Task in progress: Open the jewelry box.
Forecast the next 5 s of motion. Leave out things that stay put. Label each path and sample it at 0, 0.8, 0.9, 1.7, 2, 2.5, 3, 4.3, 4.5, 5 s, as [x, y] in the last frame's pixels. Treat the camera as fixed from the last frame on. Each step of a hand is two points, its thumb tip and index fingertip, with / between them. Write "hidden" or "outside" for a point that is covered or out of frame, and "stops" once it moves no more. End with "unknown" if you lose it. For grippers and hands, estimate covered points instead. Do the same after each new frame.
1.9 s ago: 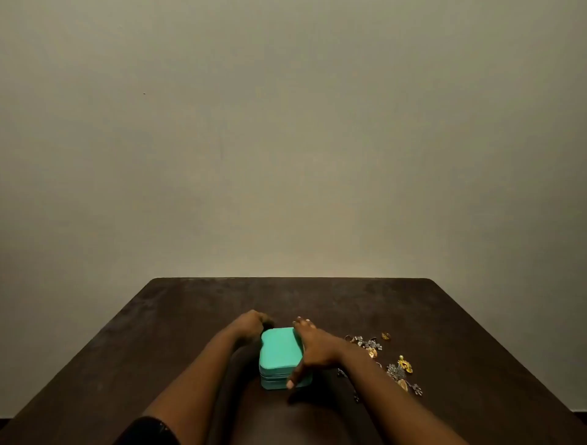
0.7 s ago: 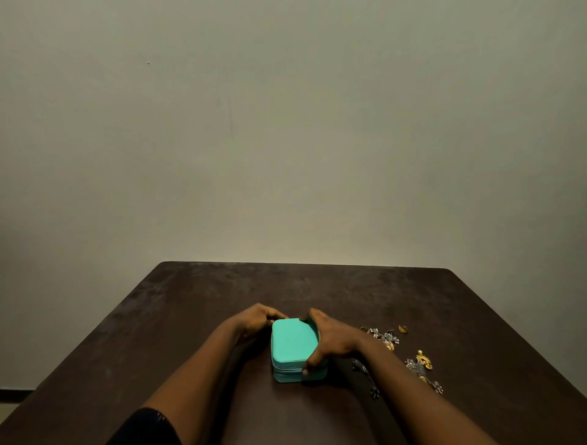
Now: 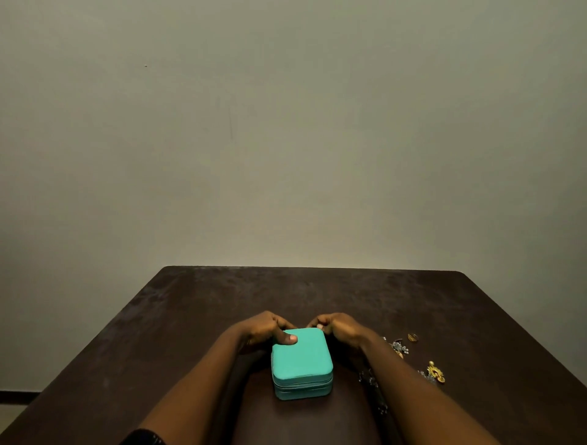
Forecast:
left hand: [293, 340]/[299, 335] [292, 337]/[304, 331] [292, 337]/[304, 331] [287, 343]/[312, 324] [296, 332]/[306, 319] [307, 364]/[306, 343] [307, 362]/[304, 343] [284, 391]/[279, 384] [269, 383]/[263, 379] [265, 339]/[261, 338]
right hand: [322, 331]/[308, 335] [319, 336]/[316, 344] [317, 335]/[314, 341] [346, 350]/[339, 356] [348, 365]/[344, 364] [349, 375]/[344, 373] [311, 397]/[306, 386] [324, 374]/[311, 348] [324, 376]/[313, 361] [323, 373]/[311, 356]

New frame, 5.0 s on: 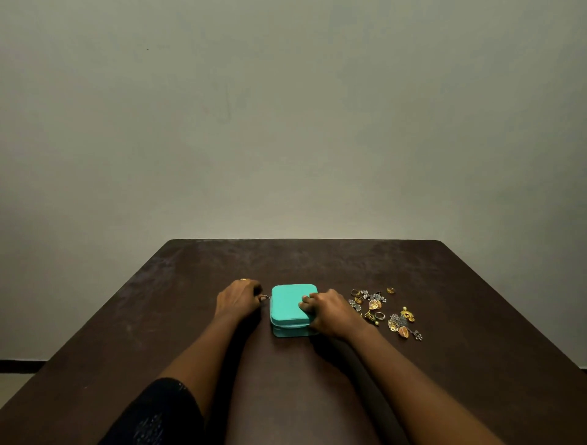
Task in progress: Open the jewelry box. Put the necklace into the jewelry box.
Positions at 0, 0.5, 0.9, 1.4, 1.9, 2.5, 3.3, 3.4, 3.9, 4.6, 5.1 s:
left hand: [263, 292]/[260, 292] [276, 286]/[277, 286] [262, 291]/[276, 278] [283, 348]/[274, 284] [288, 339]/[272, 281] [288, 339]/[274, 283] [276, 281]/[278, 279] [280, 277]/[287, 282] [274, 275]/[282, 272] stops
right hand: [312, 315]/[302, 303] [309, 318]/[295, 298] [310, 323]/[296, 299] [301, 328]/[299, 283] [302, 310]/[299, 284] [309, 260]/[308, 266] [311, 265]/[311, 270] [311, 265]/[311, 270] [292, 266]/[293, 265] [293, 256]/[294, 260] [280, 255]/[280, 258]

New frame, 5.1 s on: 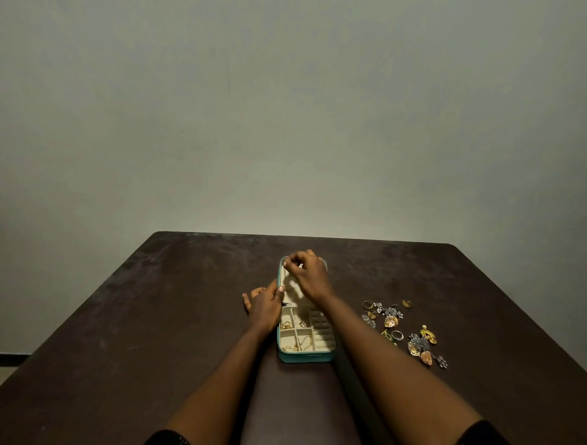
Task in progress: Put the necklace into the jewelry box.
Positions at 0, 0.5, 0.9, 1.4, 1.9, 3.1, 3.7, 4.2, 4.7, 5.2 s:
turquoise zippered jewelry box: [305, 316] [305, 315] [305, 315] [305, 315] [305, 315] [305, 315] [299, 304] stops
gold necklace with ring pendant: [291, 305] [293, 301] [303, 297] [329, 286] [356, 274] [404, 302] [376, 296] [382, 283] [375, 307] [363, 310]
left hand: [278, 283]/[283, 277] [283, 266]/[288, 261] [305, 251]/[306, 251] [324, 247]/[327, 247] [319, 262]/[326, 263] [363, 334]/[358, 334] [322, 320]/[335, 326] [339, 310]/[335, 307] [339, 333]/[329, 330] [345, 350]/[335, 347]
right hand: [285, 261]/[285, 263] [297, 248]/[293, 251] [314, 233]/[309, 235] [340, 220]/[336, 218] [371, 237]/[371, 230] [429, 244]/[426, 237] [407, 250]/[403, 244] [408, 241]/[412, 239] [410, 247]/[393, 243] [379, 253]/[369, 253]

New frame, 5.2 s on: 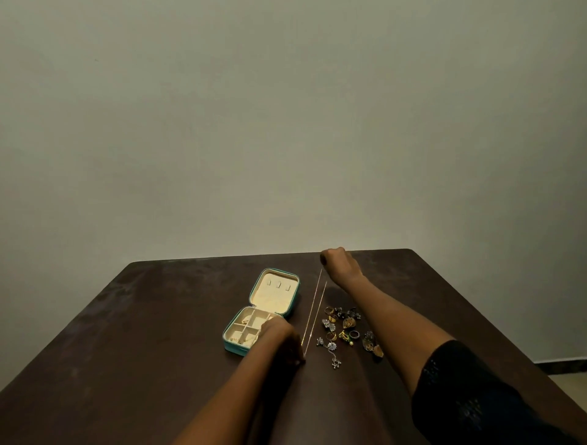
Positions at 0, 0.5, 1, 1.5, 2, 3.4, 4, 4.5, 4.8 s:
turquoise zippered jewelry box: [261, 315] [261, 315] [261, 315] [261, 315] [267, 317] [243, 334] stops
gold necklace with pearl pendant: hidden hidden hidden hidden hidden [253, 330] [254, 304] [269, 276] [277, 274]
left hand: [303, 353]/[294, 351] [306, 344]/[288, 338] [305, 352]/[302, 354] [303, 344]/[305, 355] [258, 282]/[257, 282] [217, 329]/[217, 331] [265, 282]/[268, 286] [272, 265]/[273, 268] [268, 241]/[287, 255]
right hand: [333, 262]/[326, 263] [313, 278]/[310, 274] [308, 279]/[309, 277] [306, 281]/[312, 284] [321, 274]/[314, 272] [250, 328]/[260, 320] [268, 264]/[264, 268] [278, 247]/[272, 249] [278, 250]/[276, 257]

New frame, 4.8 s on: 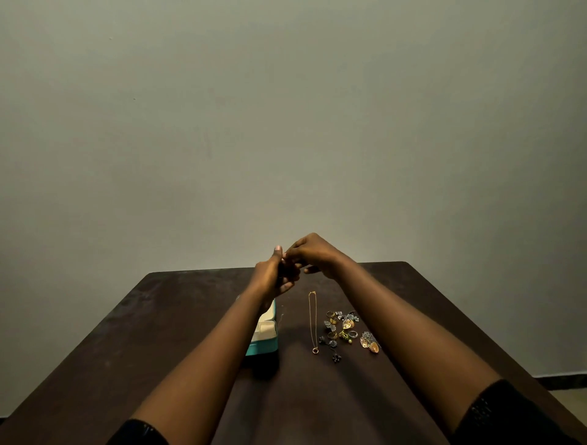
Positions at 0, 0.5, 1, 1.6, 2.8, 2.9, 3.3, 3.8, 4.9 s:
gold necklace with pearl pendant: [286, 275] [296, 317] [292, 277] [304, 272] [301, 303] [301, 307] [296, 318] [298, 318] [299, 325]
left hand: [279, 248]/[294, 260] [285, 262]/[293, 267] [288, 255]/[294, 258] [262, 264]/[269, 269] [294, 332]/[285, 320] [293, 328]/[288, 319] [289, 331]/[285, 326] [289, 331]/[286, 322] [266, 301]/[262, 301]
right hand: [287, 255]/[285, 261] [296, 269]/[296, 266] [293, 279]/[290, 270] [344, 272]/[340, 270] [310, 272]/[309, 272] [307, 278]/[306, 280] [296, 288]/[297, 286] [301, 292]/[294, 293] [311, 276]/[304, 275]

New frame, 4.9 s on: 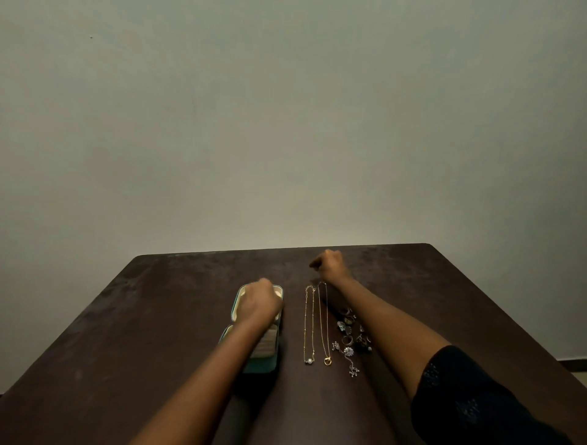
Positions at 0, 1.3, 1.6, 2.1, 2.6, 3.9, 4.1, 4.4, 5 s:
gold beaded chain necklace: hidden hidden [232, 345] [248, 324] [264, 292] [291, 290] [295, 283] [302, 300] [313, 279]
left hand: [269, 300]/[263, 299] [229, 335]/[225, 320] [228, 336]/[225, 320] [230, 326]/[226, 313] [260, 287]/[264, 282] [245, 280]/[249, 277] [246, 297]/[251, 296] [255, 308]/[264, 306] [268, 319]/[279, 314]
right hand: [322, 265]/[314, 263] [234, 335]/[240, 319] [230, 340]/[237, 331] [249, 301]/[248, 303] [261, 266]/[262, 272] [330, 278]/[330, 278] [333, 263]/[334, 263] [331, 253]/[323, 257] [340, 234]/[335, 229]

